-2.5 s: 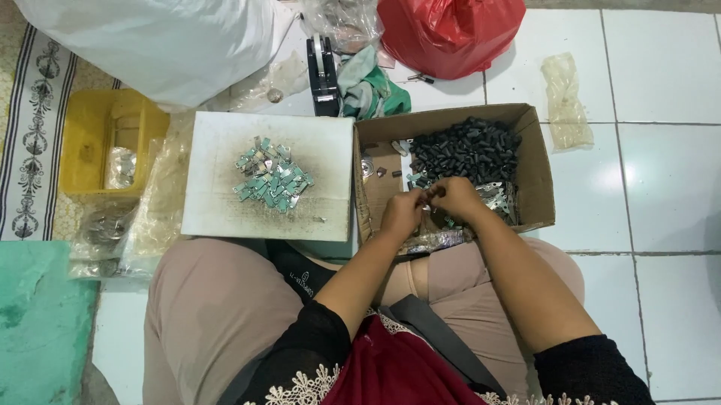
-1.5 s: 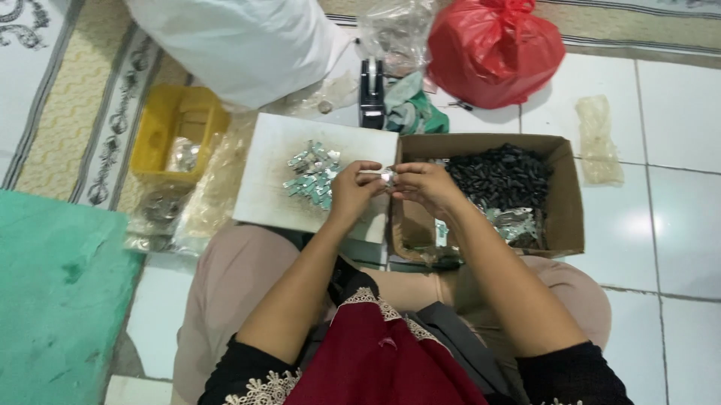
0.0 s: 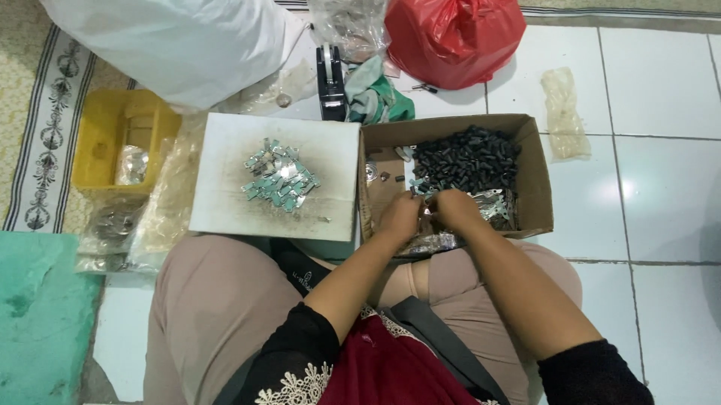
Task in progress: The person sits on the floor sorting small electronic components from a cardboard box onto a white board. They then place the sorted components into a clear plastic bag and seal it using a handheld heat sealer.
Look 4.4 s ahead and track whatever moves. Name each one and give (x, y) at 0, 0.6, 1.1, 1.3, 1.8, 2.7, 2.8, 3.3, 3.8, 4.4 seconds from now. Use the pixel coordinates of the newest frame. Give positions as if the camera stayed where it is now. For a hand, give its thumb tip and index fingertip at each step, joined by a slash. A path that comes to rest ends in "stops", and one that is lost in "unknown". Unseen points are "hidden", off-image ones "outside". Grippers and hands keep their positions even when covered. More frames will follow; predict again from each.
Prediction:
right hand: (433, 217)/(432, 212) (436, 213)/(441, 208) (439, 203)/(432, 194) (439, 196)/(433, 183) (434, 192)/(425, 180) (430, 203)/(426, 192) (430, 203)/(426, 193) (427, 207)/(424, 193) (430, 205)/(425, 185) (435, 197)/(437, 190)

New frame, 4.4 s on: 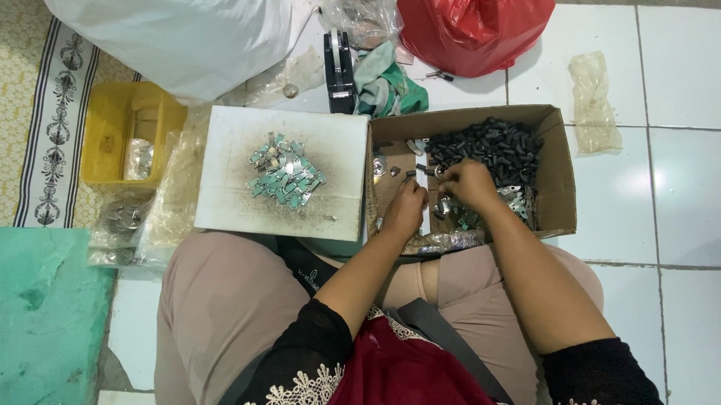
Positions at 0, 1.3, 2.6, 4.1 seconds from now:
small silver-green metal pieces: (438, 180) (280, 163) hidden hidden
left hand: (420, 204)/(421, 204) (267, 163)/(261, 154) (442, 219)/(438, 201) (427, 211)/(428, 203)
right hand: (443, 187)/(446, 180) (290, 166)/(295, 154) (458, 198)/(460, 197) (443, 213)/(449, 205)

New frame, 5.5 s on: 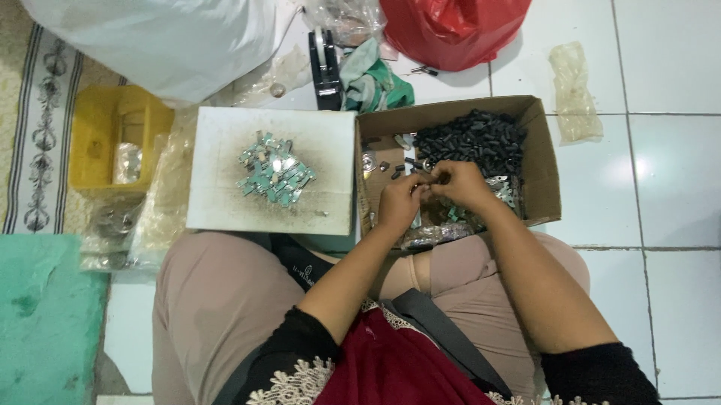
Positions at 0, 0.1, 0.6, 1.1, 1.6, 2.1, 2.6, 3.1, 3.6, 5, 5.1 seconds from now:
small silver-green metal pieces: (427, 183) (424, 177) (297, 171) hidden hidden hidden hidden hidden hidden hidden hidden
left hand: (421, 185)/(424, 182) (421, 178)/(422, 176) (288, 166)/(285, 160) (338, 172)/(339, 155) (452, 220)/(457, 203) (454, 216)/(466, 207) (452, 219)/(457, 203) (440, 213)/(439, 202) (429, 214)/(431, 199) (427, 219)/(422, 214) (420, 211)/(419, 209)
right hand: (427, 188)/(431, 179) (424, 184)/(429, 176) (302, 185)/(300, 164) (415, 176)/(410, 164) (467, 197)/(476, 191) (486, 191)/(492, 188) (492, 191)/(491, 187) (464, 206)/(460, 193) (454, 209)/(455, 202) (436, 213)/(433, 205) (436, 216)/(435, 209)

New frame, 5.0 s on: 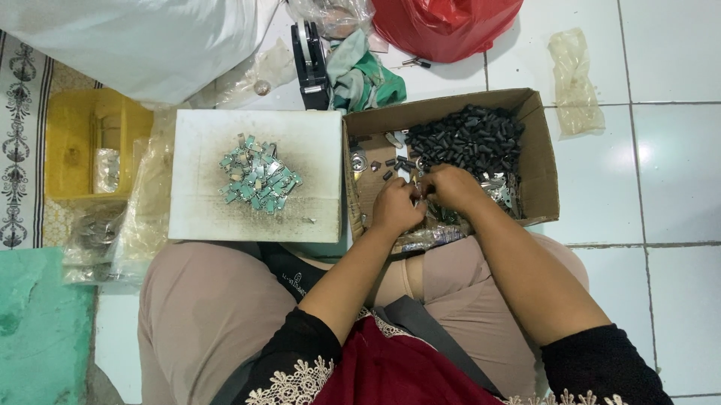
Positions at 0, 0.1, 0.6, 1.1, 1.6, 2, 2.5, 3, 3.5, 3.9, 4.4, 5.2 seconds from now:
clear plastic bag: hidden hidden hidden hidden hidden hidden hidden hidden hidden (187, 209) (175, 187) (201, 236)
small silver-green metal pieces: hidden hidden hidden hidden hidden (431, 178) (422, 169) (337, 161) (260, 167) hidden hidden hidden
left hand: (420, 204)/(415, 200) (413, 197)/(412, 194) (414, 193)/(416, 184) (411, 188)/(411, 181) (411, 189)/(414, 181) (414, 182)/(418, 182) (419, 162)/(419, 159) (330, 174)/(323, 141) (241, 180)/(233, 155) (172, 216)/(159, 213) (168, 210)/(167, 213) (201, 236)/(178, 202)
right hand: (429, 199)/(426, 191) (429, 202)/(428, 194) (436, 175)/(431, 163) (435, 181)/(426, 176) (436, 183)/(432, 179) (438, 173)/(440, 166) (427, 164)/(430, 156) (337, 163)/(340, 149) (279, 167)/(274, 156) (206, 191)/(198, 183) (198, 222)/(201, 220) (240, 271)/(221, 247)

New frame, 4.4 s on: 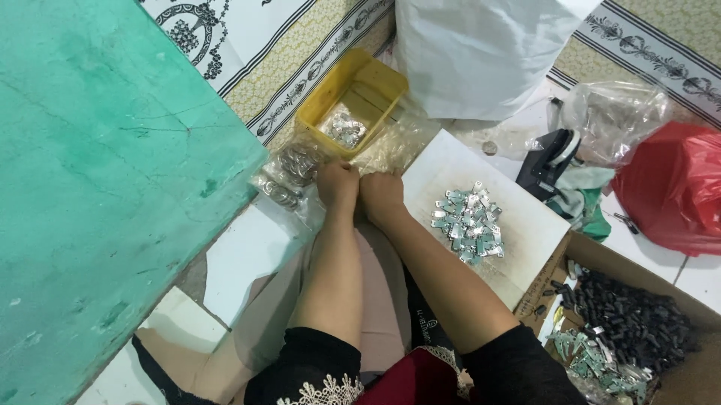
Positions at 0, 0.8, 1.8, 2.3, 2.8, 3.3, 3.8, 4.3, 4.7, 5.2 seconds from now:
clear plastic bag: (377, 155) (449, 233) (495, 349) (485, 330) (482, 319) (491, 287) (484, 292) (486, 274) (475, 252) (461, 245)
left hand: (354, 167)/(349, 168) (453, 234)/(454, 195) (502, 365)/(481, 355) (471, 333)/(467, 327) (478, 341)/(485, 309) (488, 329)/(501, 314) (462, 282)/(473, 262) (475, 297)/(480, 297) (450, 275)/(462, 277) (437, 257)/(448, 260)
right hand: (372, 194)/(375, 194) (483, 292)/(507, 269) (507, 364)/(510, 315) (498, 348)/(498, 308) (486, 335)/(491, 303) (484, 327)/(521, 279) (498, 299)/(496, 262) (477, 288)/(488, 264) (467, 283)/(467, 268) (458, 275)/(453, 267)

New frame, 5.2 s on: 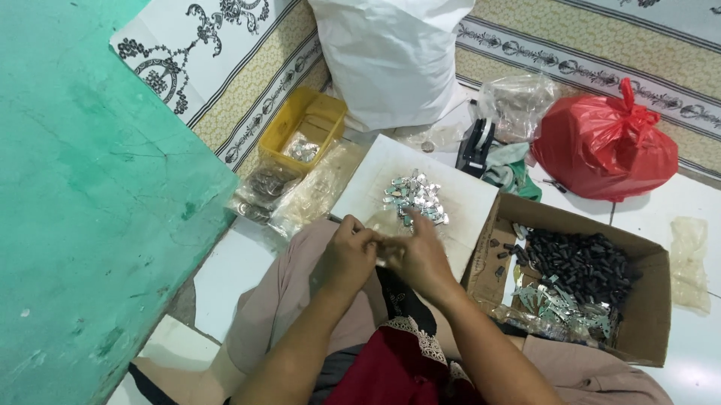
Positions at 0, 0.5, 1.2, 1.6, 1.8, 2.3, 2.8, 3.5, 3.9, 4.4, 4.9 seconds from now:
clear plastic bag: (386, 231) (332, 196) (381, 205) (386, 202) (387, 202) (388, 202) (379, 200) (385, 197) (390, 200) stops
small silver-green metal pieces: hidden hidden hidden (428, 204) (437, 201) (446, 197) (387, 196) hidden hidden hidden hidden
small silver-green metal pieces: hidden hidden hidden hidden hidden hidden hidden hidden (417, 209) (421, 211) (442, 200)
left hand: (369, 244)/(377, 244) (325, 213)/(328, 200) (376, 210)/(379, 204) (382, 209)/(383, 204) (385, 210)/(384, 204) (391, 215)/(387, 201) (390, 206)/(383, 193) (382, 207)/(384, 190) (390, 209)/(391, 193) stops
right hand: (389, 256)/(385, 251) (445, 214)/(445, 199) (421, 216)/(420, 203) (426, 213)/(426, 202) (425, 215)/(428, 202) (436, 206)/(439, 194) (393, 203)/(386, 195) (436, 201)/(428, 188) (425, 216)/(416, 200) (428, 215)/(421, 208) (443, 201)/(438, 193)

